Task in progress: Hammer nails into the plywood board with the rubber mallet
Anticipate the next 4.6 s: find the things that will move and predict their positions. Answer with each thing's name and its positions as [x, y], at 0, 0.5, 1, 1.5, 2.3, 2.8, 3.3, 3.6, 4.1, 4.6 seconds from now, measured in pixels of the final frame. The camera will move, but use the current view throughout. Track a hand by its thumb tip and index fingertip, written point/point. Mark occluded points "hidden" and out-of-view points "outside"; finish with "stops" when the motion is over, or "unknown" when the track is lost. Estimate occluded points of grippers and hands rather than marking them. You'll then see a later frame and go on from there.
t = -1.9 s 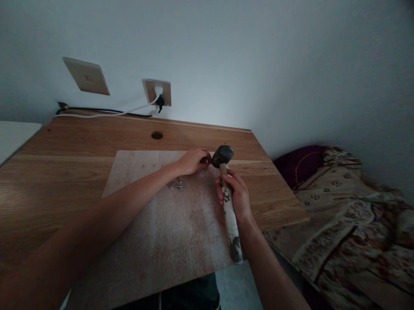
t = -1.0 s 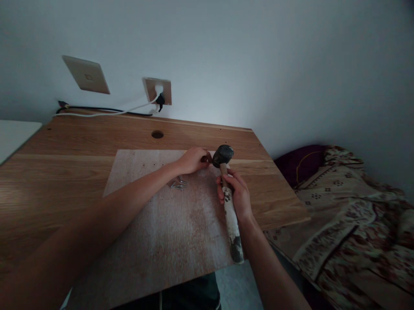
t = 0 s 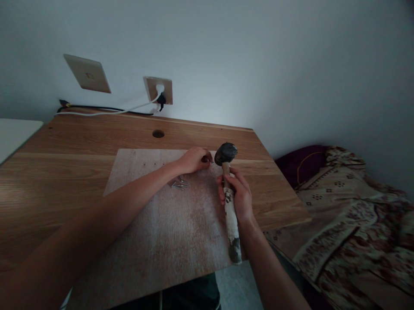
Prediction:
small metal nail: hidden hidden hidden hidden hidden hidden hidden [180, 176] [200, 160] [201, 160]
left hand: [207, 163]/[211, 163] [206, 163]/[209, 164] [207, 163]/[210, 163] [206, 163]/[210, 163] [206, 163]/[209, 164] [199, 156]/[204, 157] [173, 176]/[176, 170] [173, 174]/[175, 171] [197, 163]/[198, 164] [197, 163]/[200, 166]

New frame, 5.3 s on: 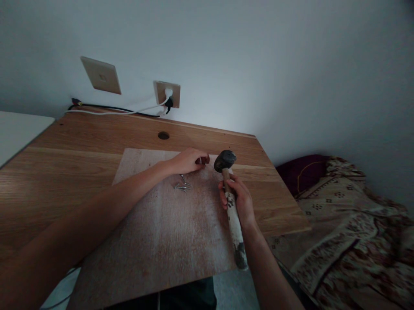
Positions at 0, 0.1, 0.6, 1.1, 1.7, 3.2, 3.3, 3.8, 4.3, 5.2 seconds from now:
left hand: [201, 165]/[206, 166] [202, 167]/[205, 166] [204, 167]/[204, 166] [205, 168]/[204, 167] [202, 166]/[205, 167] [202, 167]/[204, 167] [202, 166]/[204, 167] [203, 167]/[204, 167] [203, 167]/[204, 166] [180, 178]/[181, 179]
right hand: [227, 180]/[224, 179] [227, 180]/[224, 179] [227, 180]/[224, 178] [227, 180]/[224, 178] [222, 178]/[217, 178] [221, 179]/[217, 174] [219, 179]/[216, 176] [223, 179]/[219, 177] [225, 178]/[220, 176] [221, 179]/[217, 177]

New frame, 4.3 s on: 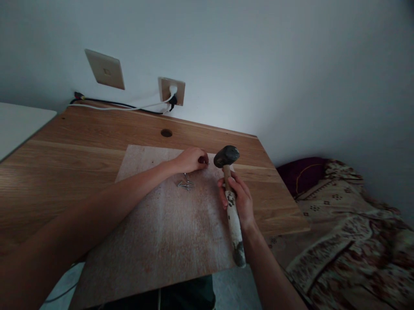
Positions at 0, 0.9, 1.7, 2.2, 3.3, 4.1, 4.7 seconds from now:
rubber mallet with black head and white handle: [230, 194] [228, 196] [229, 196] [229, 196] [228, 196] [227, 194] [220, 188]
small metal nail: hidden [187, 178] [188, 173] [190, 171] hidden [199, 163] [199, 163]
left hand: [205, 166]/[206, 165] [183, 176]/[183, 177] [184, 168]/[187, 172] [186, 168]/[189, 171] [195, 160]/[195, 163] [199, 169]/[198, 166] [198, 168]/[202, 157]
right hand: [228, 177]/[223, 175] [225, 178]/[220, 176] [224, 178]/[220, 177] [224, 178]/[220, 177] [224, 178]/[220, 177] [224, 178]/[221, 176] [216, 172]/[213, 170]

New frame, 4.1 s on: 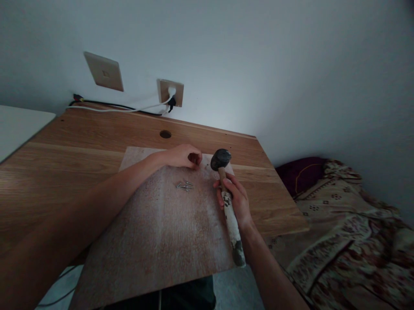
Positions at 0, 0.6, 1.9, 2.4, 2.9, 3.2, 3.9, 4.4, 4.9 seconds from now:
rubber mallet with black head and white handle: [226, 195] [219, 190] [214, 194] [213, 193] [213, 194] [213, 194] [212, 194] [214, 195] [221, 194]
left hand: [198, 170]/[197, 167] [197, 169]/[201, 158] [198, 170]/[204, 156] [198, 169]/[204, 157] stops
right hand: [223, 179]/[220, 177] [216, 173]/[212, 171] [208, 176]/[205, 174] [209, 177]/[206, 173] [209, 177]/[206, 173] [208, 177]/[207, 178] [206, 178]/[205, 179] [205, 171]/[206, 180] [207, 167]/[209, 178]

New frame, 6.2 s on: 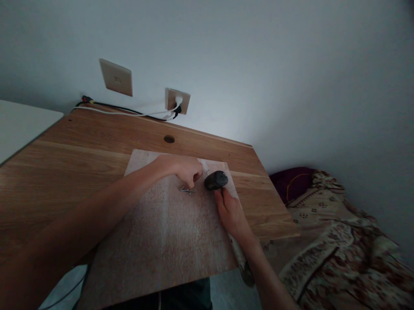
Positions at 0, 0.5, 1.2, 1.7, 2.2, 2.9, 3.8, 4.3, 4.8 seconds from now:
rubber mallet with black head and white handle: [227, 215] [226, 215] [226, 215] [220, 205] [213, 197] [220, 206] [220, 211] stops
small metal nail: [193, 186] [191, 168] [192, 168] [191, 168] [189, 169] hidden hidden hidden hidden
small metal nail: hidden hidden hidden hidden hidden hidden [180, 189] [184, 161] [183, 165]
left hand: [188, 184]/[190, 185] [185, 169]/[187, 173] [186, 170]/[193, 171] [188, 170]/[196, 163] [186, 169]/[197, 160] [183, 172]/[189, 165] [176, 187]/[179, 188] [180, 163]/[186, 165] [181, 168]/[183, 168]
right hand: [216, 192]/[213, 195] [216, 191]/[213, 197] [216, 191]/[212, 197] [210, 180]/[208, 188] [201, 174]/[201, 182] [207, 181]/[206, 190] [209, 187]/[208, 196] stops

